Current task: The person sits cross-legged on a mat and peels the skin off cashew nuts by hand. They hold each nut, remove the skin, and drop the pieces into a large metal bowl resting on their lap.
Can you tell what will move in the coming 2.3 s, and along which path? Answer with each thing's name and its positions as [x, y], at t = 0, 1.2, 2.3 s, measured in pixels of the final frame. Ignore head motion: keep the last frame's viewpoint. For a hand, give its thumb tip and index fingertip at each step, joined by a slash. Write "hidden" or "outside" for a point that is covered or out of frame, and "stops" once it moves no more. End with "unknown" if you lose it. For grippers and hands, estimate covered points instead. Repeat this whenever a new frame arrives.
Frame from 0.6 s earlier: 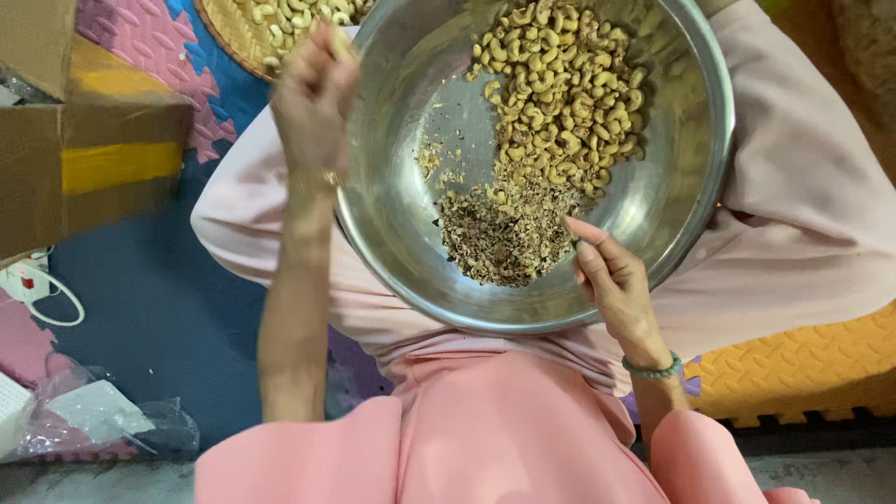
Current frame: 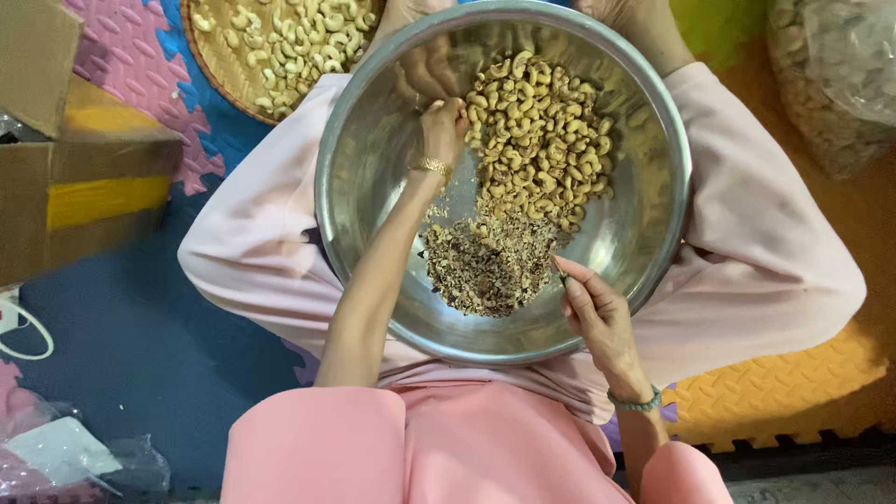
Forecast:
left hand: [468, 122]/[468, 114] [521, 252]/[535, 231] [522, 266]/[538, 247]
right hand: [573, 282]/[559, 258] [575, 280]/[559, 241] [561, 300]/[553, 258]

